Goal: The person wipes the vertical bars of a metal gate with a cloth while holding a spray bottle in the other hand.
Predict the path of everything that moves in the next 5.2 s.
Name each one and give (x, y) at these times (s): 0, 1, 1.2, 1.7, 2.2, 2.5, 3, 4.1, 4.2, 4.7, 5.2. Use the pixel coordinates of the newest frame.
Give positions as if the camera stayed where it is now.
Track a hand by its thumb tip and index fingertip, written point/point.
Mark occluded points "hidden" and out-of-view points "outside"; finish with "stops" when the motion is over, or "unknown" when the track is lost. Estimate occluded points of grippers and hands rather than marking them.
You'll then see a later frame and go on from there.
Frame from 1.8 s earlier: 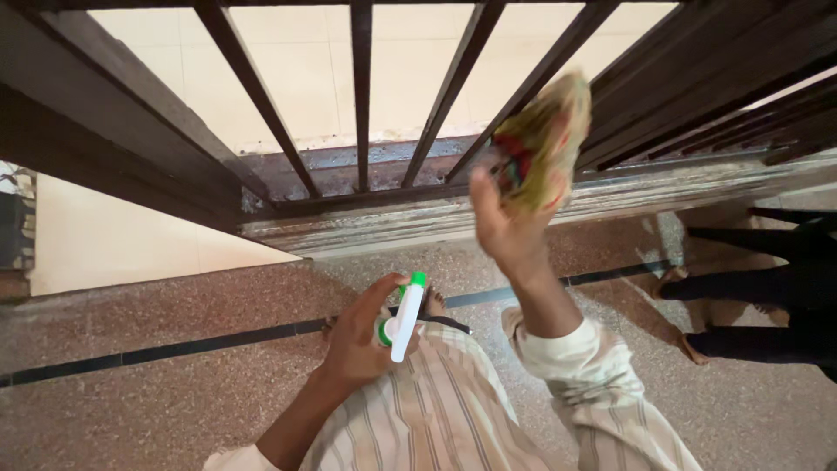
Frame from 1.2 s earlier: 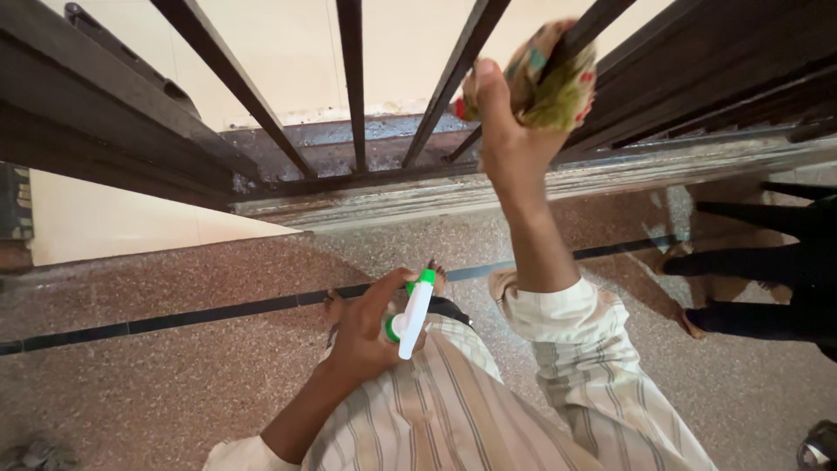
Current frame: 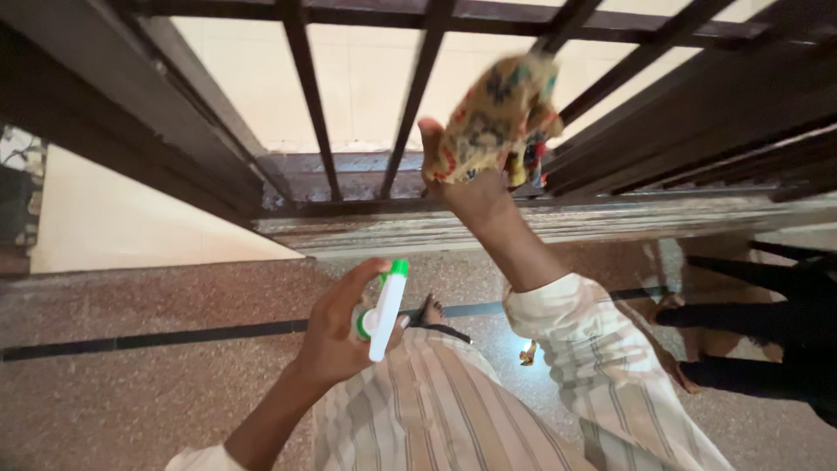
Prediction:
multicolored patterned cloth: (500, 118) (469, 97) (458, 136) (430, 185) (425, 142) (450, 134) (442, 134) (460, 73) (426, 128) (397, 171) (423, 90)
spray bottle with white and green trigger: (385, 317) (380, 319) (382, 327) (360, 329) (365, 335) (368, 337) (372, 334) (372, 335) (370, 337) (374, 340) (381, 337)
left hand: (399, 322)/(383, 261) (401, 334)/(380, 275) (399, 338)/(381, 282) (381, 340)/(362, 282) (382, 345)/(361, 288) (384, 346)/(362, 291) (388, 346)/(366, 289) (388, 345)/(364, 289) (390, 352)/(365, 294) (390, 350)/(367, 298) (396, 348)/(377, 293)
right hand: (428, 132)/(450, 117) (531, 99)/(526, 63) (493, 133)/(461, 115) (422, 230)/(428, 202) (421, 219)/(432, 146) (432, 204)/(445, 140) (442, 166)/(436, 153) (448, 76)/(427, 70) (416, 120)/(404, 106) (386, 168)/(392, 153) (409, 89)/(395, 66)

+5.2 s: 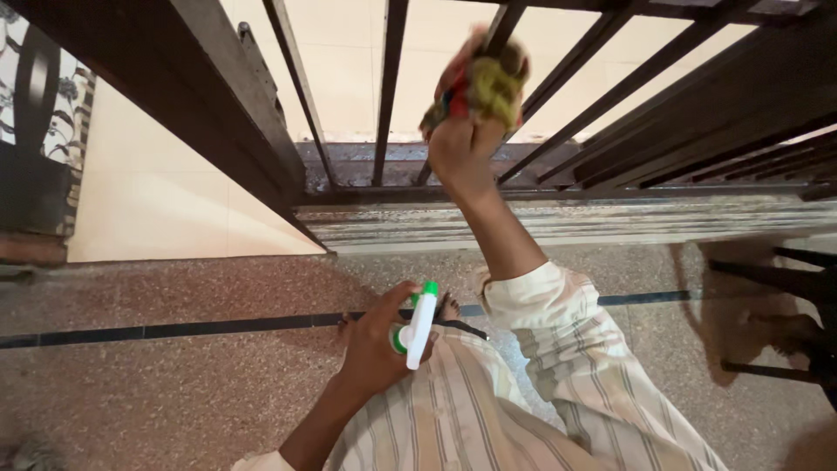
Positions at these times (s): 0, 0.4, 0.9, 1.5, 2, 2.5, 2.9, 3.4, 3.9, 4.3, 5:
multicolored patterned cloth: (481, 86) (439, 180) (488, 74) (429, 177) (502, 68) (428, 185) (512, 210) (582, 252) (580, 230) (610, 245) (626, 249)
spray bottle with white and green trigger: (417, 330) (420, 334) (420, 338) (423, 341) (424, 337) (389, 305) (364, 284) (382, 269) (420, 257) (470, 249) (515, 239)
left hand: (431, 342)/(415, 287) (432, 345)/(419, 289) (437, 349)/(421, 293) (435, 353)/(421, 295) (444, 346)/(425, 288) (415, 318)/(391, 273) (390, 286)/(371, 253) (407, 267)/(385, 250) (446, 258)/(426, 232) (490, 252)/(472, 219) (537, 247)/(522, 206)
right hand: (468, 84)/(456, 62) (420, 179)/(416, 178) (464, 70)/(462, 51) (414, 172)/(413, 171) (433, 88)/(462, 61) (425, 181)/(421, 170) (569, 217)/(524, 170) (637, 257)/(599, 218) (637, 246)/(587, 197) (673, 259)/(630, 209) (677, 266)/(629, 224)

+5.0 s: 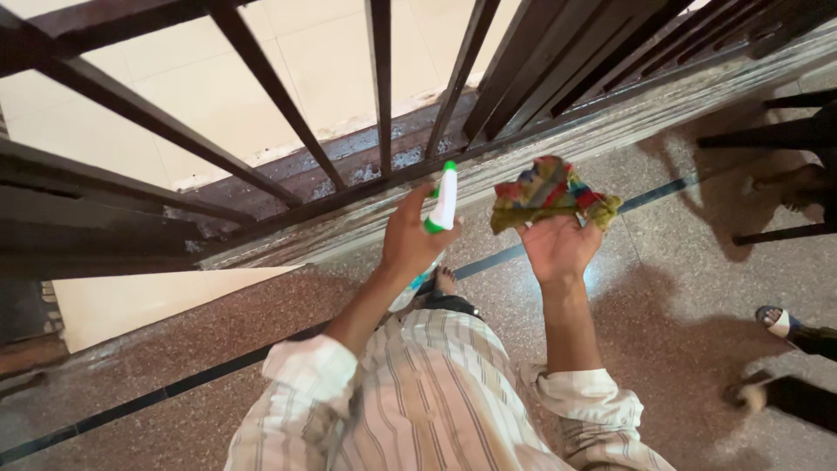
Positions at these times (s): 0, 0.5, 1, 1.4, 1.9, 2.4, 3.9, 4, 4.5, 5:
multicolored patterned cloth: (552, 196) (420, 144) (436, 170) (444, 174) (432, 181) (445, 164) (437, 163) (419, 157) (424, 159) (428, 133)
spray bottle with white and green trigger: (437, 222) (379, 274) (363, 302) (364, 302) (360, 306) (359, 308) (287, 284) (294, 288) (309, 301) (316, 308)
left hand: (461, 223)/(434, 184) (403, 275)/(378, 236) (387, 307)/(358, 264) (387, 308)/(359, 263) (384, 311)/(355, 269) (382, 312)/(354, 273) (313, 272)/(278, 230) (319, 276)/(282, 233) (336, 286)/(308, 246) (341, 297)/(309, 252)
right hand: (606, 199)/(549, 167) (395, 161)/(412, 116) (418, 188)/(443, 152) (421, 199)/(428, 168) (405, 208)/(419, 174) (420, 213)/(421, 180) (427, 200)/(427, 172) (413, 191)/(408, 162) (417, 188)/(408, 144) (427, 171)/(426, 140)

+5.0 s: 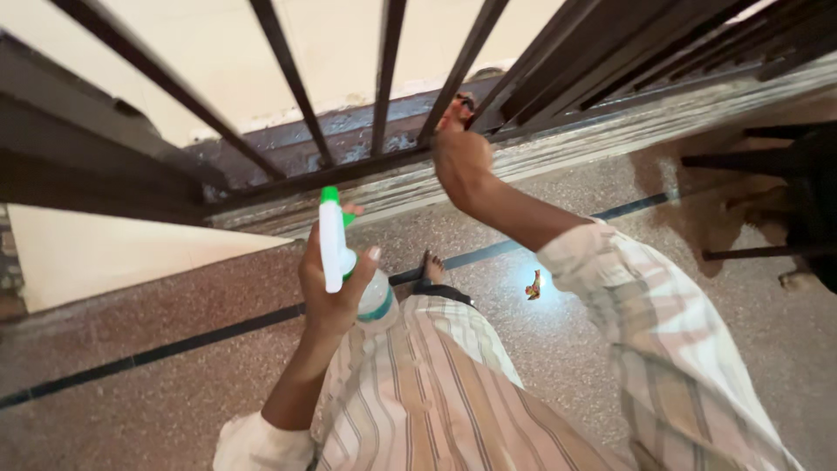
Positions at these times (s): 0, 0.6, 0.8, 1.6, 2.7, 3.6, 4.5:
multicolored patterned cloth: (458, 111) (472, 108) (451, 110) (461, 117) (435, 125) (441, 68) (556, 27)
spray bottle with white and green trigger: (347, 262) (378, 257) (392, 254) (380, 247) (374, 225) (357, 229) (373, 235)
left hand: (373, 253)/(345, 205) (406, 256)/(388, 210) (423, 255)/(411, 210) (409, 247)/(396, 200) (402, 225)/(391, 180) (384, 235)/(376, 188) (400, 239)/(385, 193)
right hand: (452, 150)/(454, 118) (443, 131)/(451, 118) (461, 131)/(468, 107) (443, 144)/(448, 107) (421, 136)/(416, 117) (435, 74)/(430, 38) (511, 2)/outside

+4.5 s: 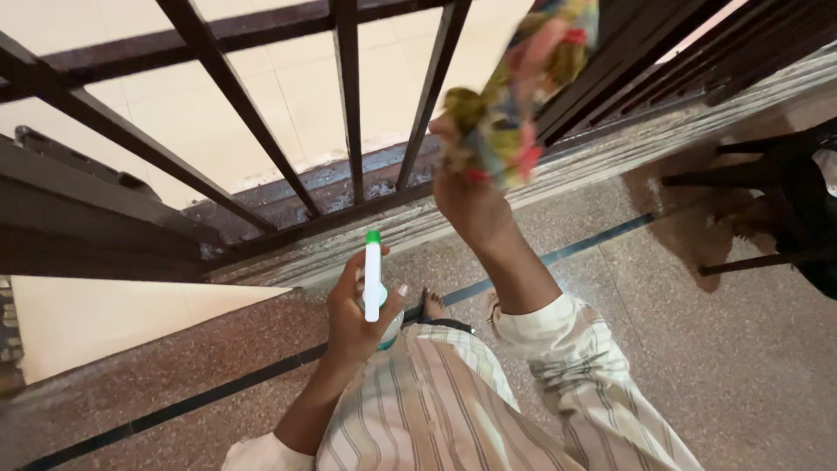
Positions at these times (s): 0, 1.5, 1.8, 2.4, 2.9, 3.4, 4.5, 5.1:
multicolored patterned cloth: (517, 98) (417, 176) (425, 188) (425, 222) (416, 202) (413, 192) (499, 195) (421, 190)
spray bottle with white and green trigger: (375, 290) (390, 304) (398, 309) (394, 315) (393, 314) (395, 315) (388, 322) (396, 323)
left hand: (402, 292)/(383, 249) (415, 305)/(387, 267) (422, 310)/(390, 272) (416, 315)/(380, 278) (416, 313)/(381, 276) (416, 315)/(383, 277) (412, 320)/(376, 281) (419, 324)/(383, 282)
right hand: (474, 81)/(473, 70) (426, 179)/(416, 192) (420, 202)/(419, 196) (415, 243)/(414, 214) (430, 233)/(409, 190) (427, 223)/(410, 179) (513, 197)/(491, 177) (421, 210)/(406, 175)

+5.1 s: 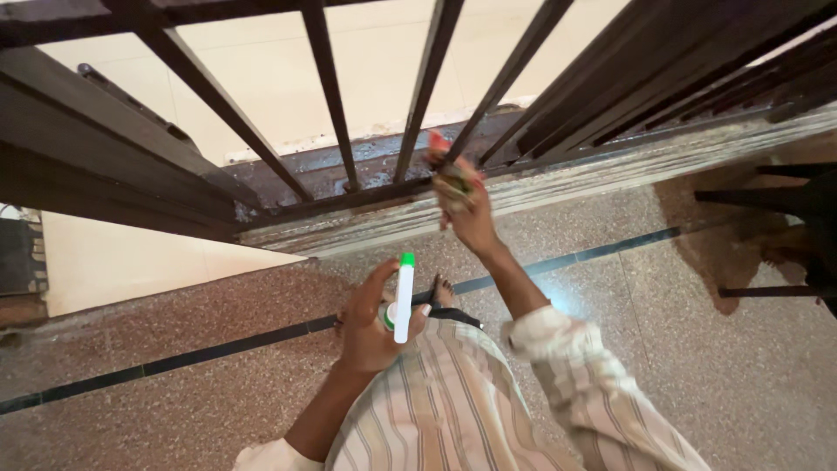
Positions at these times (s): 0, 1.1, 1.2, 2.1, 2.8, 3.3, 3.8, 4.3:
multicolored patterned cloth: (450, 175) (451, 196) (448, 197) (413, 225) (405, 194) (423, 194) (423, 179) (440, 206)
spray bottle with white and green trigger: (402, 306) (414, 311) (411, 312) (392, 319) stops
left hand: (424, 311)/(396, 263) (432, 318)/(410, 266) (429, 319)/(406, 269) (412, 323)/(383, 276) (406, 319)/(378, 273) (405, 324)/(377, 277) stops
right hand: (446, 195)/(437, 157) (437, 213)/(453, 173) (423, 222)/(441, 183) (400, 249)/(399, 209) (412, 225)/(388, 180) (422, 217)/(407, 183) (426, 173)/(411, 152) (445, 221)/(439, 191)

